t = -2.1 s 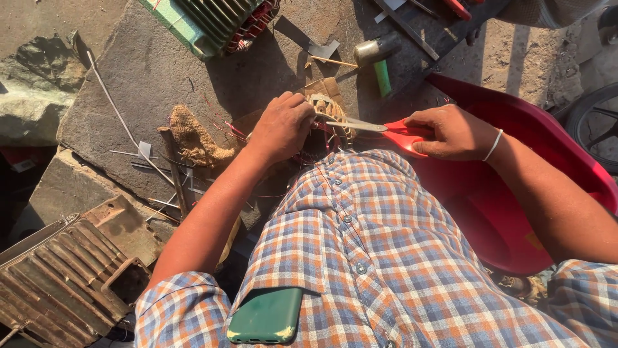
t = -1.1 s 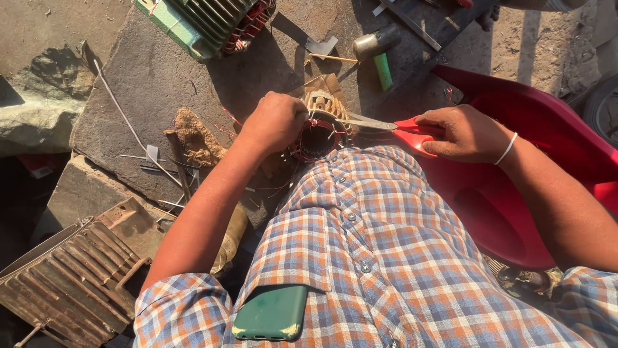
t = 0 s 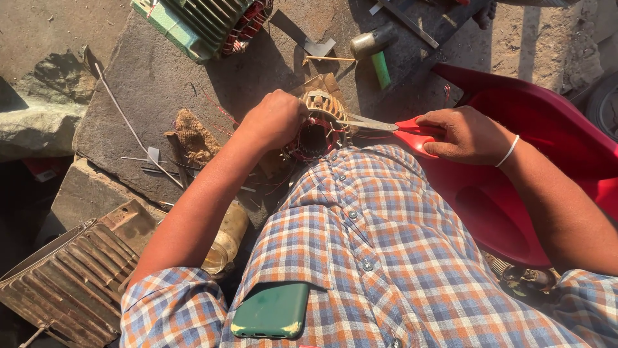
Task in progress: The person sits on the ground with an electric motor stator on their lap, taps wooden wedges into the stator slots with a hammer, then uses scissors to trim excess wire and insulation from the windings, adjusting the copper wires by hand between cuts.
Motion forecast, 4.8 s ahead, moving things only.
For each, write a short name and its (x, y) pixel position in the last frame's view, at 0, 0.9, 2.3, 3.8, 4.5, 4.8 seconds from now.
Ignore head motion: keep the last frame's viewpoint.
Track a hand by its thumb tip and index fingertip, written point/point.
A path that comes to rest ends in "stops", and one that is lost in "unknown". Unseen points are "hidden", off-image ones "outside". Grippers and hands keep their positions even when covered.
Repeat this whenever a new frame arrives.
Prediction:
red-handled scissors: (399, 129) (395, 129) (398, 130) (386, 125) (386, 120) (385, 118)
left hand: (297, 119)/(302, 119) (305, 115)/(306, 109) (301, 114)/(315, 107) (312, 116)/(312, 107) (318, 103)/(318, 97) (322, 102)/(322, 96)
right hand: (425, 149)/(416, 122) (421, 150)/(404, 126) (423, 150)/(412, 123) (413, 144)/(405, 120) (413, 136)/(415, 121) (414, 133)/(425, 125)

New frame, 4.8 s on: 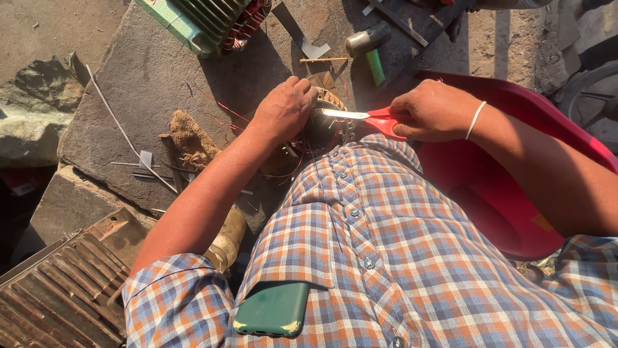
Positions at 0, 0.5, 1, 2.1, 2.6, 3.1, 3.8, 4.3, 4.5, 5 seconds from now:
red-handled scissors: (370, 116) (362, 114) (373, 113) (403, 131) (374, 140) (370, 119) (353, 115) (385, 99) (389, 100) (416, 104)
left hand: (310, 104)/(309, 98) (312, 105)/(311, 99) (306, 105)/(310, 89) (196, 116)/(197, 114) (306, 138)/(295, 136) (316, 129)/(311, 124) (306, 145)/(308, 151) (246, 183)/(239, 179) (230, 151)/(223, 142) (307, 159)/(300, 149)
right hand: (397, 129)/(407, 122) (388, 125)/(400, 119) (402, 125)/(397, 108) (437, 145)/(418, 138) (399, 147)/(398, 155) (402, 119)/(396, 129) (382, 111)/(384, 120) (420, 98)/(420, 108) (426, 106)/(422, 113) (447, 117)/(435, 118)

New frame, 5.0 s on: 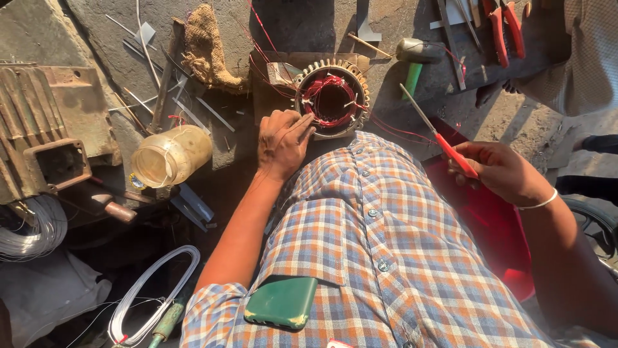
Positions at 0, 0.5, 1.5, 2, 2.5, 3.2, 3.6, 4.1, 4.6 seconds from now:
red-handled scissors: (437, 136) (415, 136) (351, 121) (374, 113) (408, 134) (369, 190) (351, 190) (346, 186) (323, 171)
left hand: (312, 129)/(311, 115) (308, 122)/(312, 115) (313, 125)/(312, 121) (269, 133)/(262, 132) (304, 110)/(310, 99) (301, 116)/(305, 91) (299, 115)/(298, 101) (286, 92)/(284, 81) (293, 109)/(292, 102)
right hand: (459, 163)/(445, 158) (442, 160)/(426, 156) (374, 130)/(372, 106) (398, 131)/(400, 109) (421, 167)/(428, 138) (370, 221)/(371, 207) (349, 219)/(352, 205) (340, 215)/(343, 201) (328, 193)/(322, 197)

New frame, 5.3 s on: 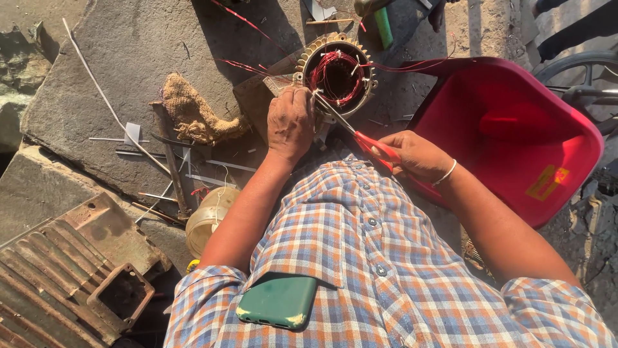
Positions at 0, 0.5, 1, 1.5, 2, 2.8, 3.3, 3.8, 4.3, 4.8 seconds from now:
red-handled scissors: (356, 134) (355, 136) (356, 138) (355, 137) (354, 136) (348, 133) (363, 142) (380, 156) (409, 139) (425, 150)
left hand: (311, 98)/(307, 94) (299, 108)/(298, 102) (308, 100)/(309, 90) (307, 100)/(305, 90) (305, 101)/(303, 92) (304, 103)/(302, 91) (299, 105)/(301, 88) (241, 148)/(240, 145) (319, 124)/(315, 118) (338, 99)/(340, 100)
right hand: (375, 150)/(366, 155) (371, 157)/(368, 160) (372, 156)/(367, 160) (368, 159)/(362, 160) (370, 159)/(365, 160) (363, 155)/(357, 154) (379, 165)/(369, 163) (405, 173)/(390, 168) (435, 165)/(436, 143) (446, 174)/(446, 155)

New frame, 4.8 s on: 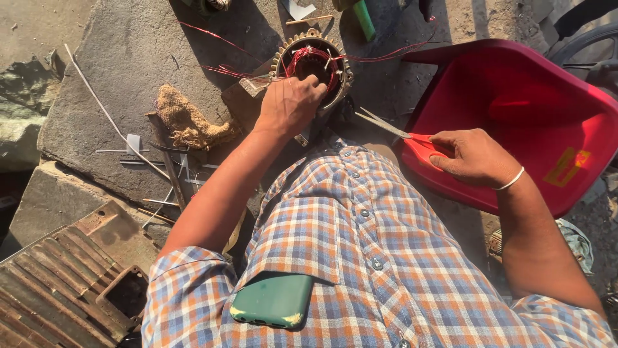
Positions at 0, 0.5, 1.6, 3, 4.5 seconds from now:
red-handled scissors: (409, 137) (430, 126) (447, 74) (450, 69) (424, 79)
left hand: (316, 94)/(318, 95) (334, 88)/(334, 82) (316, 102)/(316, 106) (316, 102)/(315, 104) (318, 94)/(316, 96)
right hand: (432, 159)/(432, 141) (455, 148)/(451, 131) (484, 80)/(472, 62) (485, 75)/(473, 59) (459, 81)/(442, 79)

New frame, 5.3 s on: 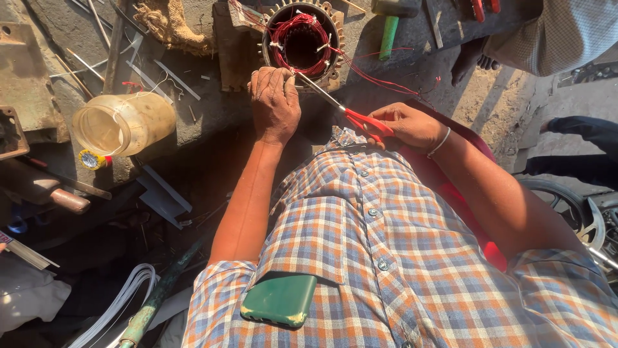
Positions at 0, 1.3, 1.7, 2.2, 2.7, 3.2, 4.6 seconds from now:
red-handled scissors: (347, 112) (346, 111) (345, 122) (387, 128) (414, 135) (408, 148) (392, 168)
left hand: (292, 79)/(290, 78) (293, 85)/(292, 85) (285, 113)/(281, 111) (246, 110)/(245, 99) (308, 55)/(315, 45) (323, 60)/(328, 43) (314, 63)/(319, 63)
right hand: (373, 129)/(361, 130) (370, 124)/(364, 129) (371, 134)/(360, 117) (414, 147)/(397, 134) (428, 159)/(414, 148) (424, 171)/(407, 159) (387, 191)/(378, 179)

